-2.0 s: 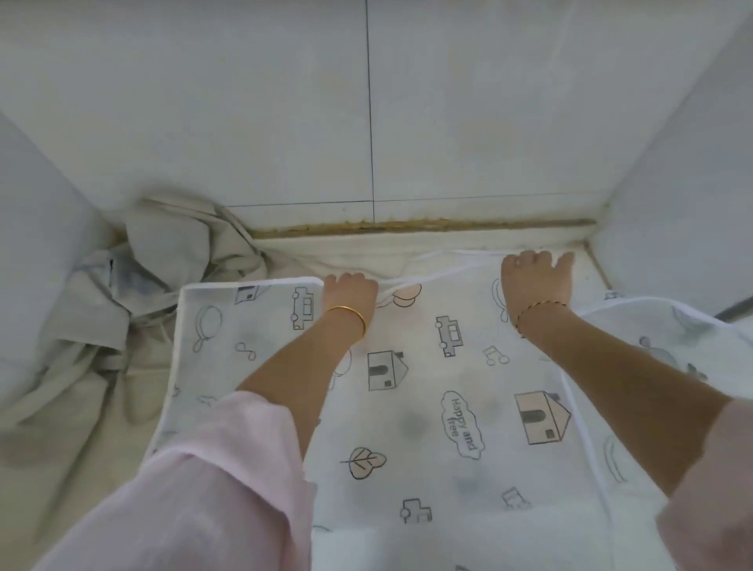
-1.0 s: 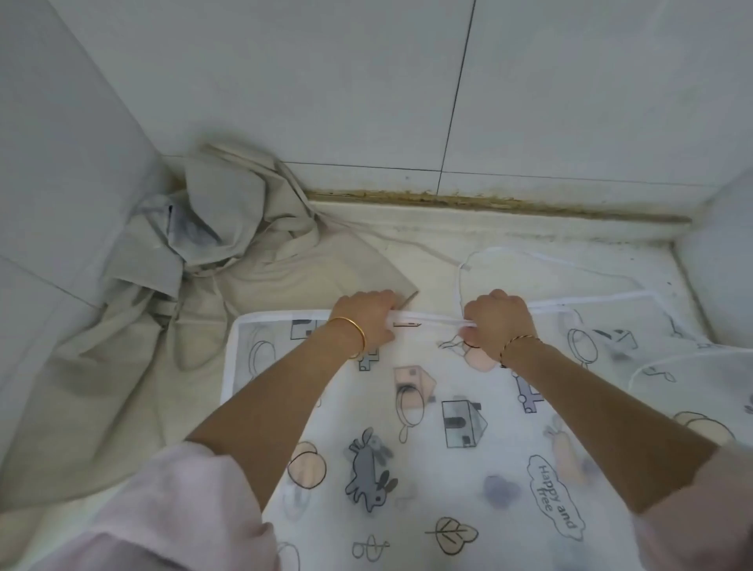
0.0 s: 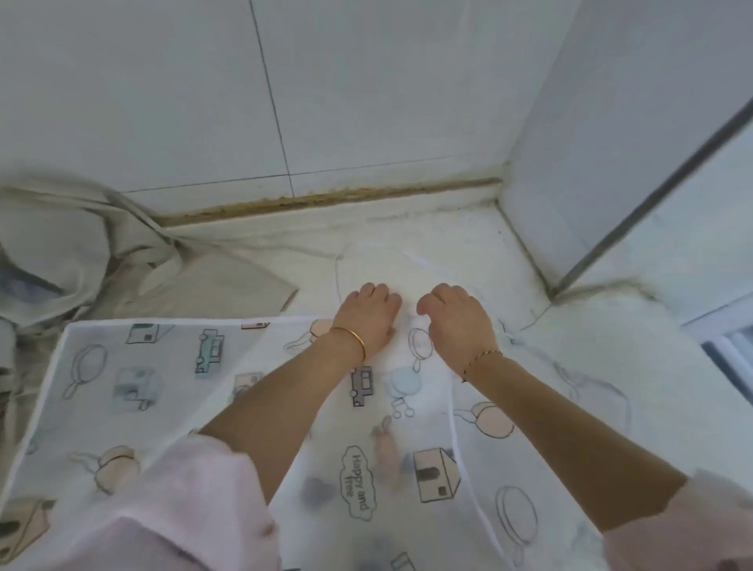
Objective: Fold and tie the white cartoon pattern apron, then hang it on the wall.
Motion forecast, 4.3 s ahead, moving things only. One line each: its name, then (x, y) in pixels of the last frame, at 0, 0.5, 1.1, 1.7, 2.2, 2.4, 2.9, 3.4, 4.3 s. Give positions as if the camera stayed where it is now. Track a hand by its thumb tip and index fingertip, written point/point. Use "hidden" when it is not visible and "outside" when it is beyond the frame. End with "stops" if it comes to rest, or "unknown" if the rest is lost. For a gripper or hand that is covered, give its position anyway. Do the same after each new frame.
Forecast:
white cartoon pattern apron: (353, 430) (375, 442) (404, 420) (367, 377) (432, 415) (427, 412) (453, 412) (458, 366) (423, 409)
left hand: (395, 321)/(390, 305) (459, 349)/(460, 345) (475, 268)/(475, 252) (500, 362)/(501, 331) (562, 390)/(553, 383) (568, 385)/(557, 386) (605, 377)/(607, 371) (586, 319)/(600, 332) (516, 367)/(519, 378)
right hand: (453, 339)/(430, 322) (505, 365)/(504, 338) (520, 333)/(519, 321) (637, 380)/(636, 386) (646, 385)/(669, 406) (660, 398)/(634, 386) (636, 397)/(658, 395) (661, 392)/(660, 396) (640, 437)/(634, 413)

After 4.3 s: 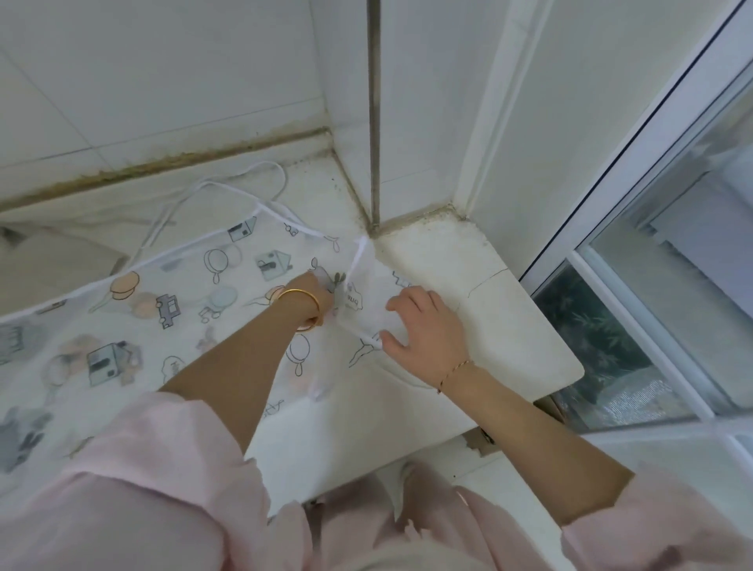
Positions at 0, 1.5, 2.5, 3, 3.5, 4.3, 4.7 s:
white cartoon pattern apron: (182, 336) (197, 314) (236, 327) (251, 317) (257, 311) (263, 306) (257, 308)
left hand: (318, 296)/(319, 305) (369, 318)/(366, 308) (450, 309)/(431, 303) (446, 288)/(435, 281) (450, 285)/(447, 283) (456, 289)/(451, 288) (440, 273)/(432, 280)
right hand: (386, 332)/(394, 314) (481, 254)/(486, 253) (504, 299)/(523, 287) (542, 268)/(539, 258) (524, 285)/(517, 280) (517, 279)/(525, 294) (513, 288)/(518, 294)

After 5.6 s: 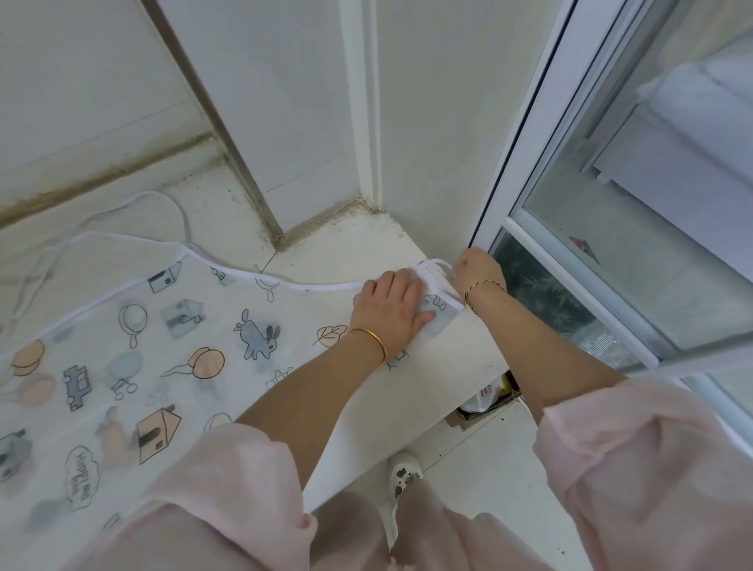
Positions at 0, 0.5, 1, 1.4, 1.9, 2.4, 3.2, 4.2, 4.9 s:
white cartoon pattern apron: (165, 383) (172, 381) (177, 361) (182, 355) (182, 354) (177, 367) (184, 379) (184, 373) (133, 392)
left hand: (425, 311)/(402, 298) (410, 303)/(411, 285) (405, 271)/(404, 270) (413, 265)/(405, 264) (419, 275)/(405, 274) (413, 265)/(414, 270) (407, 290)/(412, 271) (408, 295)/(417, 270) (340, 304)/(347, 306)
right hand: (467, 265)/(459, 271) (471, 251)/(464, 242) (441, 282)/(437, 277) (437, 283)/(449, 296) (443, 287)/(439, 276) (434, 258)/(438, 247) (478, 139)/(478, 140) (492, 122)/(487, 160) (323, 306)/(322, 302)

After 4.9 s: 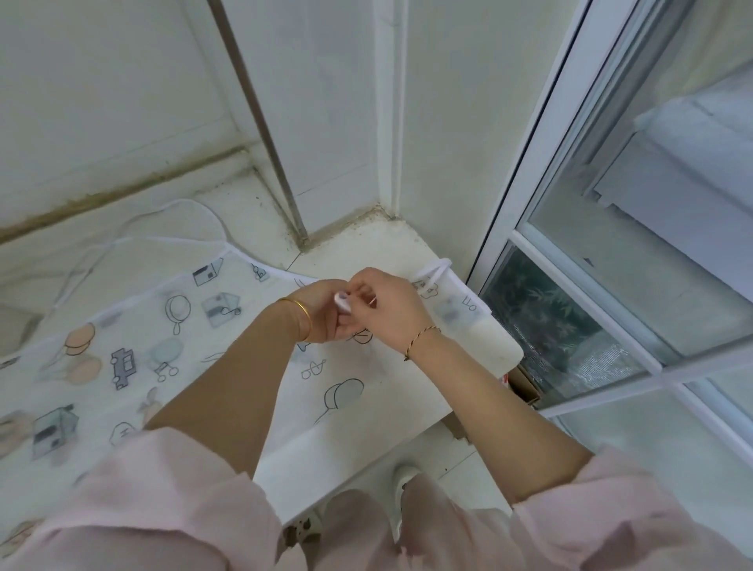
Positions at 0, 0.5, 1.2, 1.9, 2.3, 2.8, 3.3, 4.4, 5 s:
white cartoon pattern apron: (177, 365) (169, 372) (156, 396) (170, 406) (152, 416) (139, 417) (104, 385) (131, 406) (137, 396)
left hand: (361, 296)/(369, 298) (349, 315)/(352, 304) (320, 327)/(327, 320) (82, 353)/(86, 337) (63, 343)/(66, 325) (39, 343)/(49, 341) outside outside/(27, 477) (71, 421)/(82, 392)
right hand: (348, 295)/(347, 292) (400, 299)/(395, 289) (396, 290)/(397, 293) (178, 302)/(172, 290) (143, 314)/(131, 291) (125, 296)/(139, 297) (120, 256)/(115, 262) (189, 434)/(182, 417) (122, 421)/(127, 391)

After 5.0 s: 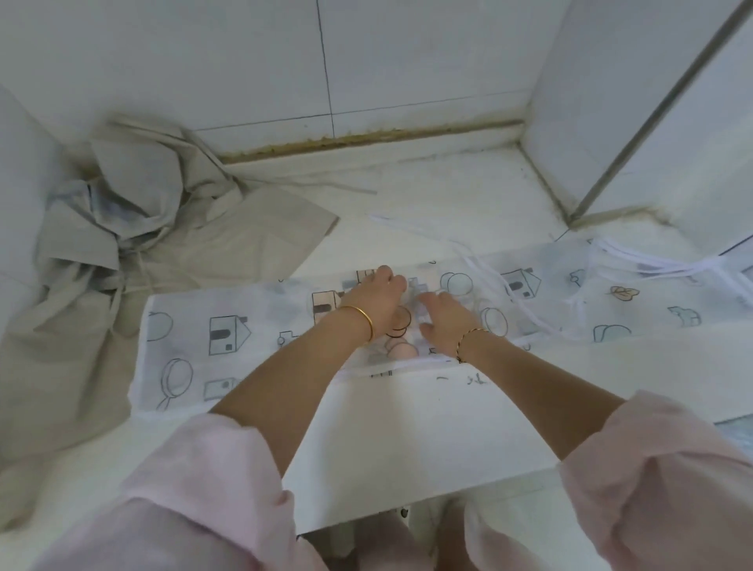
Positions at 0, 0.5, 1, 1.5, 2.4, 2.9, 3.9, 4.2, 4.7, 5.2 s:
white cartoon pattern apron: (441, 306) (469, 314) (478, 311) (433, 313) (446, 309) (577, 291) (536, 286) (530, 295) (554, 316) (552, 304)
left hand: (390, 308)/(393, 288) (448, 307)/(457, 275) (527, 323)/(524, 303) (332, 285)/(324, 265) (387, 295)/(411, 288) (565, 228)/(560, 209) (457, 258)/(428, 272) (461, 257)/(439, 265) (479, 297)/(457, 285) (494, 281)/(476, 272)
right hand: (425, 323)/(421, 300) (602, 378)/(599, 388) (597, 341)/(582, 331) (437, 352)/(431, 289) (425, 353)/(437, 289) (494, 351)/(496, 331) (554, 294)/(564, 292) (584, 292)/(587, 291) (639, 317)/(646, 313) (638, 297)/(641, 298)

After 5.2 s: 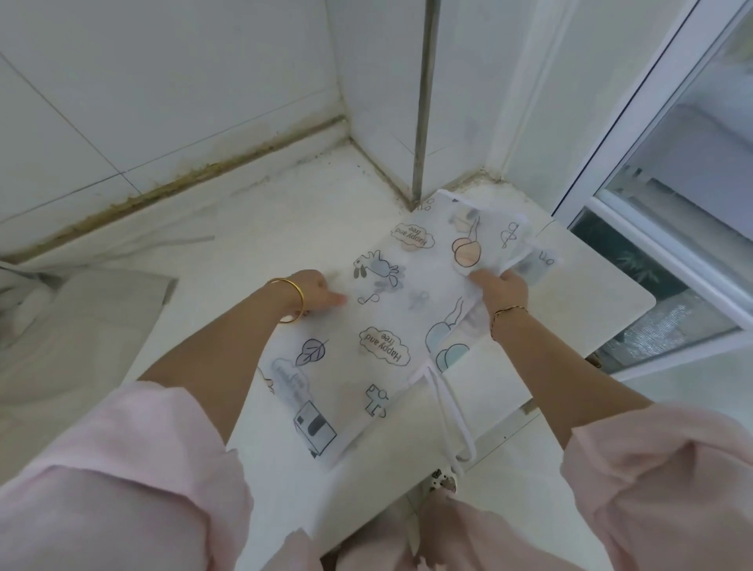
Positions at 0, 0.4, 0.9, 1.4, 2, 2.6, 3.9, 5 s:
white cartoon pattern apron: (400, 306) (392, 324) (319, 371) (312, 346) (310, 332) (311, 346) (310, 358) (326, 358)
left hand: (344, 299)/(317, 299) (347, 319)/(323, 314) (274, 380)/(266, 393) (284, 293)/(268, 296) (291, 269)/(266, 266) (278, 227)/(253, 173) (305, 237)/(318, 214) (297, 219)/(289, 224)
right hand: (473, 273)/(474, 274) (465, 276)/(471, 271) (350, 281)/(349, 268) (354, 248)/(361, 238) (373, 234)/(375, 230) (328, 249)/(322, 237) (331, 277)/(331, 272) (345, 231)/(352, 245)

